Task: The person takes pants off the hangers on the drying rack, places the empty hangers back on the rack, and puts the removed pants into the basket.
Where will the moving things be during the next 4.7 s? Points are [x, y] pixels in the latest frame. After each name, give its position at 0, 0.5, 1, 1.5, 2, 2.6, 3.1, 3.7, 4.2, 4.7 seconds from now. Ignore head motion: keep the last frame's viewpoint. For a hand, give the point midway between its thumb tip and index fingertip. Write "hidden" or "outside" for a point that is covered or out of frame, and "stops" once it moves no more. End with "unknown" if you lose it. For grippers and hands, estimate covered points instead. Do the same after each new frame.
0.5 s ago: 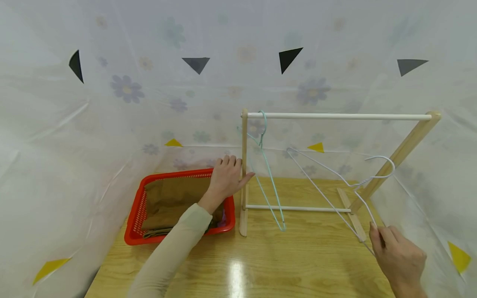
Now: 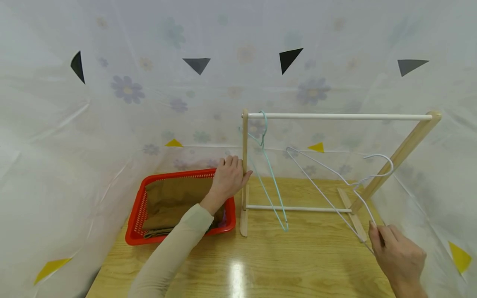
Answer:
white wire hanger: hidden [341, 188] [341, 179] [341, 168] [343, 159] [337, 153] [333, 155] [330, 158] stops

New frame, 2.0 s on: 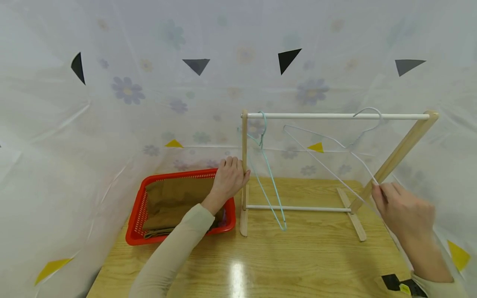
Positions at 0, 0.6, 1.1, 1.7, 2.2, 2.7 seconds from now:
white wire hanger: [341, 158] [335, 152] [332, 154] [329, 158] stops
right hand: [384, 193] [375, 180] [370, 180] [364, 183] stops

